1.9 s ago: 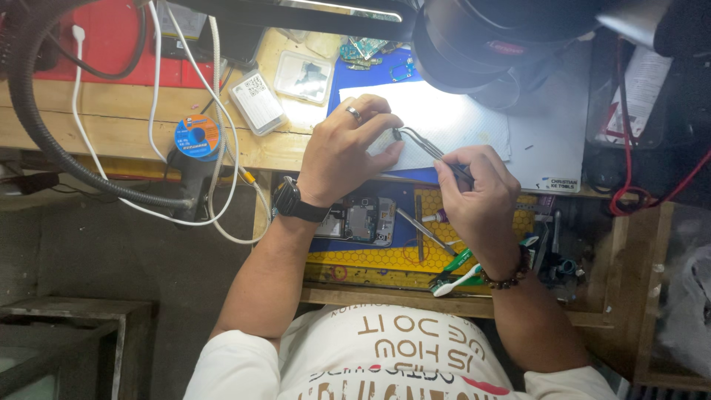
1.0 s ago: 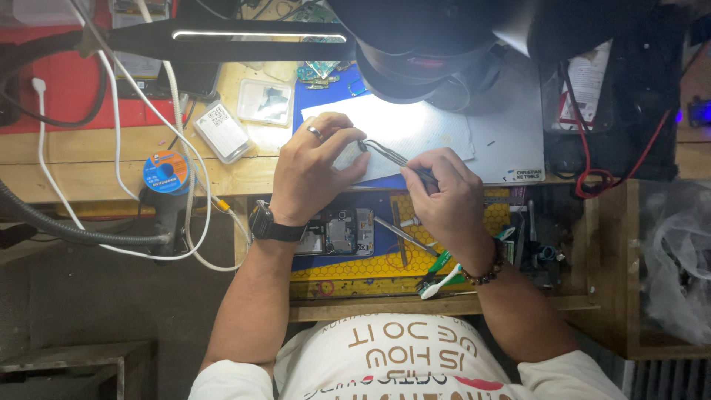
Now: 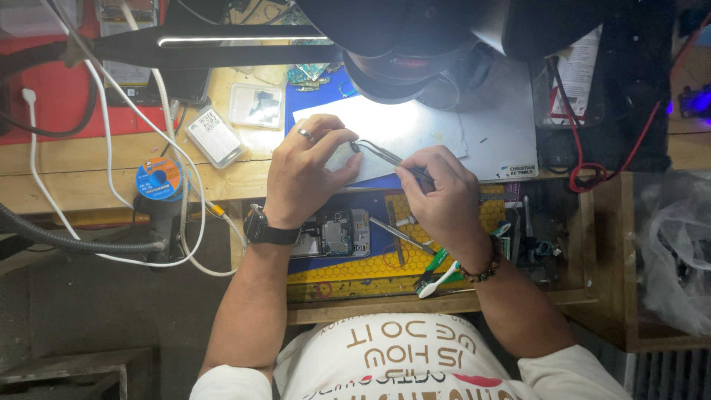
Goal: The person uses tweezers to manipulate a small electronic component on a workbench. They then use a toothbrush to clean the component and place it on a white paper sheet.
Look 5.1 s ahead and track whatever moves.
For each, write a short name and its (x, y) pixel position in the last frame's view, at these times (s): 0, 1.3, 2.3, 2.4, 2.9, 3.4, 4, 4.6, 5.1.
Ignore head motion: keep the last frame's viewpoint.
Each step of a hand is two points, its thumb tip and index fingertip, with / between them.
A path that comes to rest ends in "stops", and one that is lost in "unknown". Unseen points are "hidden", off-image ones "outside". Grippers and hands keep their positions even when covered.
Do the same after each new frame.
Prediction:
left hand: (357, 155)/(353, 140) (360, 154)/(356, 138) (359, 156)/(352, 139) (359, 155)/(353, 140) (359, 154)/(352, 135) (357, 153)/(351, 136) (358, 154)/(353, 136) (358, 155)/(341, 111) (360, 155)/(343, 109)

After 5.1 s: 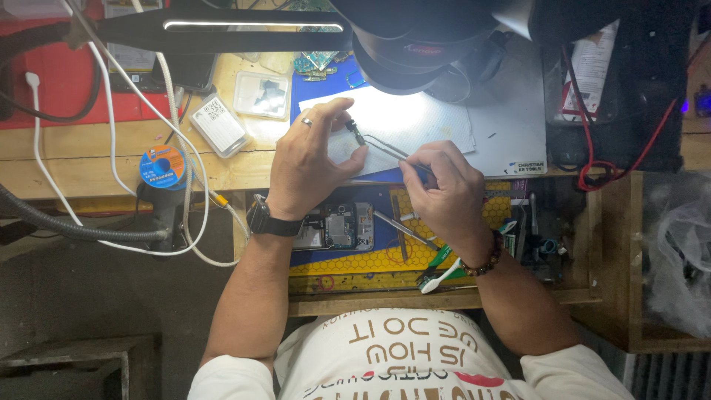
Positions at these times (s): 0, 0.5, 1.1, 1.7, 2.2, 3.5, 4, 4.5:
left hand: (365, 149)/(349, 101) (366, 149)/(352, 102) (368, 146)/(356, 102) (363, 149)/(354, 112) stops

